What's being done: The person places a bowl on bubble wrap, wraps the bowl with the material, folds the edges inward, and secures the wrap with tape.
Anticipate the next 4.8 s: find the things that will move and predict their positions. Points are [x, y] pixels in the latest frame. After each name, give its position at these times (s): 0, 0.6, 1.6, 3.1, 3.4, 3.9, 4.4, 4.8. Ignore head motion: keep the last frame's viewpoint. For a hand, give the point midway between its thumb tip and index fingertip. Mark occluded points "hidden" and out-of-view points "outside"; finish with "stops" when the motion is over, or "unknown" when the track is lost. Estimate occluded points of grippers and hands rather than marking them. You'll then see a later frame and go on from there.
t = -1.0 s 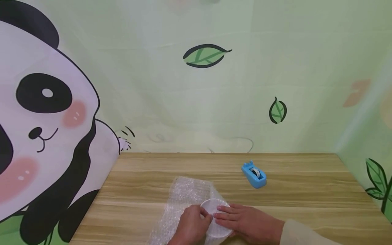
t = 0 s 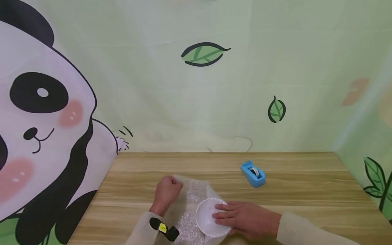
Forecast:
clear bubble wrap sheet: [191, 208] [212, 212] [208, 209] [207, 210] [209, 210] [210, 215] stops
left hand: [180, 180] [203, 196] [220, 212] [220, 209] [214, 220] [190, 229] [190, 241] [191, 239]
right hand: [216, 219] [216, 218] [219, 214] [220, 216] [221, 215] [224, 213] stops

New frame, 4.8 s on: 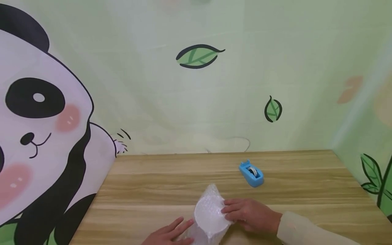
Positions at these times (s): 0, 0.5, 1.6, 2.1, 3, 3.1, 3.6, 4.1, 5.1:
left hand: [190, 240] [191, 236] [199, 204] [201, 204] [205, 228] [207, 228] [211, 228] [214, 228] [203, 230]
right hand: [224, 211] [224, 212] [218, 214] [218, 216] [219, 216] [219, 216] [220, 215] [221, 215] [218, 218]

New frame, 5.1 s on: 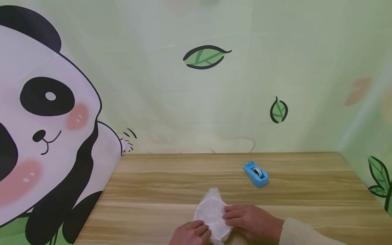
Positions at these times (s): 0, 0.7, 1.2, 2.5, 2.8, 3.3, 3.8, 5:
right hand: [223, 217] [235, 189] [248, 170] [245, 164] [246, 164] stops

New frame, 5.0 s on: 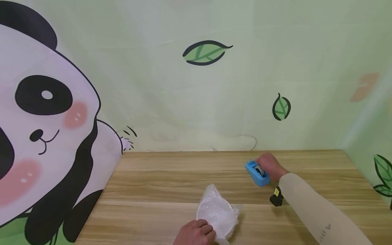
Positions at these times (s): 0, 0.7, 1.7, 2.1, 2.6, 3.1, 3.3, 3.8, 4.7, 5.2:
strip of clear tape: hidden [257, 161] [253, 161] [252, 160] [252, 162] [251, 161] stops

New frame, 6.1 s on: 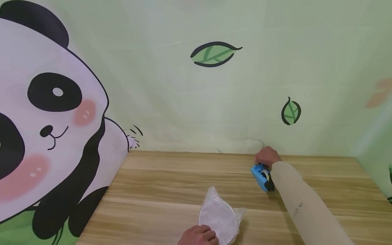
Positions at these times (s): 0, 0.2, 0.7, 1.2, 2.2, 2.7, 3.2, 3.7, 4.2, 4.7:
small white bowl: [217, 220] [217, 220] [218, 219] [222, 218] [222, 219] [223, 219] stops
strip of clear tape: [257, 164] [257, 164] [259, 157] [238, 179] [221, 218] [221, 218] [223, 217] hidden hidden hidden
left hand: [211, 235] [210, 235] [212, 234] [220, 233] [223, 231] [220, 224] [222, 227] [221, 224] [222, 225] [223, 229]
right hand: [253, 158] [252, 158] [250, 148] [231, 173] [217, 215] [220, 213] [225, 213] [232, 199] [235, 196] [244, 171]

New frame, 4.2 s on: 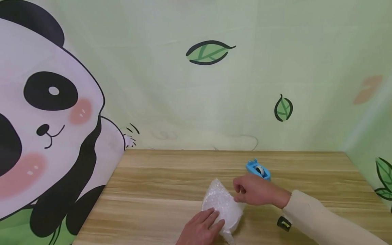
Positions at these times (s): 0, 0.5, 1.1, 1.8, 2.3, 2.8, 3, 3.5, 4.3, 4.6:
right hand: [231, 191] [239, 167] [248, 156] [243, 159] [250, 157] [250, 159] [250, 158] [244, 154] stops

